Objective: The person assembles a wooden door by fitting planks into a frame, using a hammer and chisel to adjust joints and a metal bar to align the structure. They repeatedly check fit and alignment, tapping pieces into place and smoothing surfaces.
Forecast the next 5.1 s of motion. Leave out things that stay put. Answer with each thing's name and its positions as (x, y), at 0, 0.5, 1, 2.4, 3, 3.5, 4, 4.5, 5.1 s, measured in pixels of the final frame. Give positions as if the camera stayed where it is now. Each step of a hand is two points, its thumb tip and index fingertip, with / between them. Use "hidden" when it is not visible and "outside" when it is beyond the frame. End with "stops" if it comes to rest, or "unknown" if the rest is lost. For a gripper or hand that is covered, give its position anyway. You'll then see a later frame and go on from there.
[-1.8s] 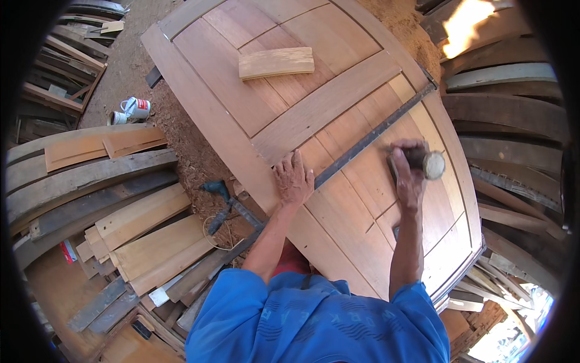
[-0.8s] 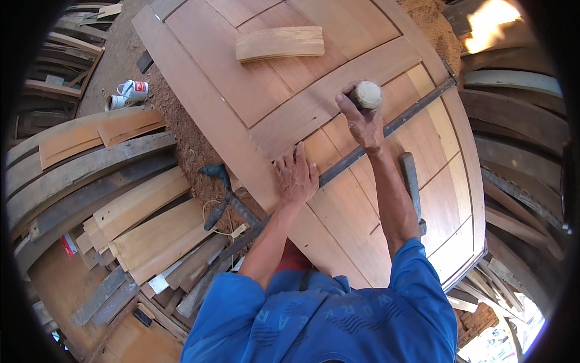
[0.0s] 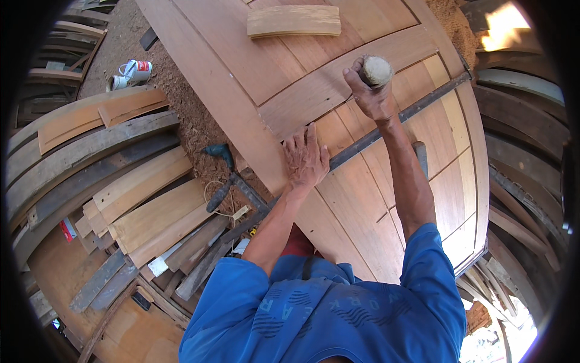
chisel with dark handle and pale mushroomed end: (366, 76) (365, 77) (439, 141) (386, 220) stops
left hand: (323, 148)/(312, 124) (324, 148)/(311, 124) (312, 143)/(306, 125) (332, 119)/(340, 100) (280, 127)/(287, 85) (273, 129)/(289, 89) (339, 127)/(342, 100) (346, 125)/(353, 98) (425, 75)/(435, 66)
right hand: (345, 68)/(353, 77) (345, 69)/(353, 73) (410, 124)/(423, 121) (374, 187)/(398, 186) (373, 248)/(389, 257) (371, 247)/(389, 254) (382, 246)/(389, 251) (373, 217)/(378, 215) (369, 224)/(375, 216)

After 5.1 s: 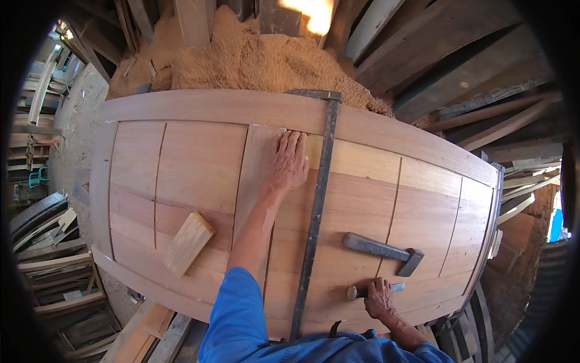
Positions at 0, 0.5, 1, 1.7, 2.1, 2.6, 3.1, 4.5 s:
chisel with dark handle and pale mushroomed end: (375, 290) (413, 167) (314, 109) (306, 96) (307, 95) (316, 98) (396, 192) (408, 201)
left hand: (303, 156)/(302, 134) (292, 149)/(296, 134) (279, 144)/(280, 127) (278, 140)/(281, 123) (278, 140)/(281, 123) (282, 142)/(286, 126) (291, 146)/(293, 133) (331, 236)/(320, 217)
right hand: (370, 297)/(371, 287) (419, 176)/(428, 154) (308, 102)/(313, 100) (292, 89)/(300, 89) (292, 88)/(299, 88) (305, 91)/(315, 86) (387, 193)/(391, 173) (395, 199)/(408, 185)

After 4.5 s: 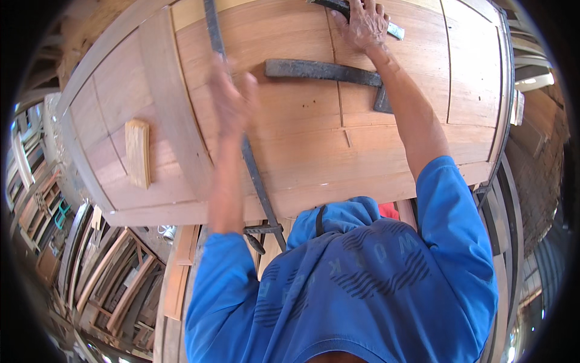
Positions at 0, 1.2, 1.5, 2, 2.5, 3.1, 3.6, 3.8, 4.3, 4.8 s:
chisel with dark handle and pale mushroomed end: (357, 15) (355, 11) (355, 11) (355, 11) (355, 11) (355, 11) (349, 21) (349, 22) (350, 16) outside
left hand: (250, 76)/(229, 61) (336, 189)/(329, 175) (336, 188)/(332, 178) (330, 182)/(327, 176) (328, 176)/(314, 177) (330, 148)/(316, 142) (300, 116)/(277, 100) (301, 120)/(277, 104) (307, 119)/(283, 106) (188, 43)/(177, 32)
right hand: (335, 15)/outside (393, 158)/(401, 139) (396, 156)/(403, 136) (380, 171)/(389, 154) (377, 182)/(380, 167) (417, 116)/(421, 104) (329, 27)/(329, 10) (325, 22)/(326, 9) (329, 16)/(333, 4) outside

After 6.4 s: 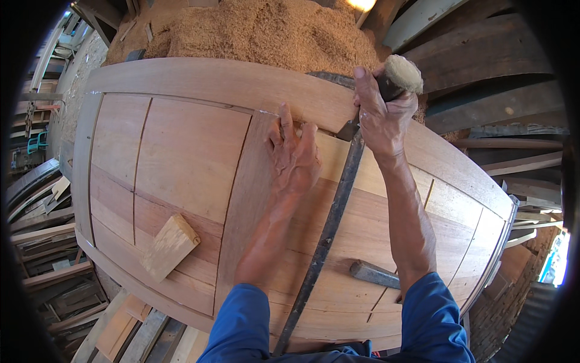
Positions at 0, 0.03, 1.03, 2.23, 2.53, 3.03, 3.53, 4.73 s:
chisel with dark handle and pale mushroomed end: (377, 98) (377, 98) (378, 94) (424, 235) (419, 235) (416, 228) (439, 259) (435, 271)
left hand: (306, 143)/(311, 129) (306, 143)/(312, 129) (306, 142)/(310, 129) (301, 138)/(301, 125) (299, 131)/(290, 121) (286, 127)/(275, 102) (387, 199)/(389, 172) (422, 215)/(424, 193)
right hand: (356, 68)/(367, 78) (355, 68)/(366, 78) (358, 65)/(368, 73) (401, 215)/(415, 212) (397, 210)/(410, 207) (395, 203)/(408, 197) (426, 248)/(436, 240) (467, 268)/(475, 261)

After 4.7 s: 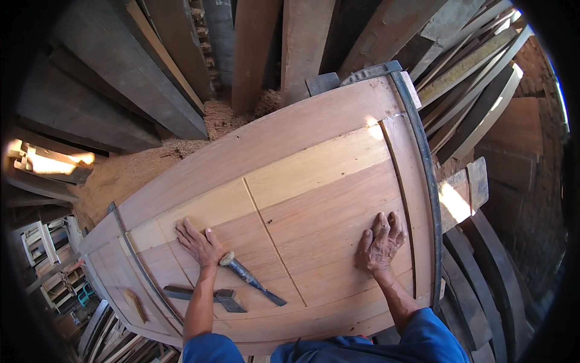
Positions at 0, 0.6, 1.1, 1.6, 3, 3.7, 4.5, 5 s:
left hand: (208, 229)/(184, 220) (201, 222)/(179, 213) (191, 196)/(173, 186) (274, 215)/(253, 193) (293, 174)/(276, 159) (311, 172)/(289, 154) (297, 171)/(282, 158) (289, 150)/(282, 134)
right hand: (368, 231)/(382, 213) (364, 227)/(379, 211) (339, 278)/(352, 268) (352, 297)/(363, 288) (423, 238)/(442, 227) (431, 233)/(450, 224) (421, 238)/(441, 227) (442, 229)/(444, 219)

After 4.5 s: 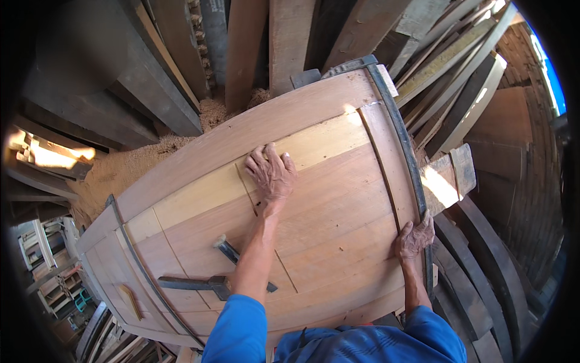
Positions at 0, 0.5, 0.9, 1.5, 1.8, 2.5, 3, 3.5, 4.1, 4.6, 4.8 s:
chisel with dark handle and pale mushroomed end: (241, 260) (241, 260) (241, 260) (241, 260) (241, 260) (256, 253) (305, 204) (316, 182) (298, 260) (285, 287) (285, 287)
left hand: (285, 157)/(272, 145) (278, 139)/(271, 124) (273, 143)/(262, 124) (318, 317)/(314, 304) (304, 326)/(292, 314) (306, 319)/(299, 314) (297, 278)/(274, 262) (296, 276)/(273, 260) (288, 301)/(270, 286) (195, 331)/(181, 329) (190, 327)/(177, 327)
right hand: (409, 223)/(429, 211) (430, 212)/(432, 203) (429, 259)/(436, 252) (351, 249)/(357, 237) (246, 249)/(251, 222) (252, 226)/(257, 224) (312, 164)/(318, 159) (317, 168)/(326, 144) (310, 233)/(312, 213) (252, 296)/(251, 288) (253, 294)/(253, 285)

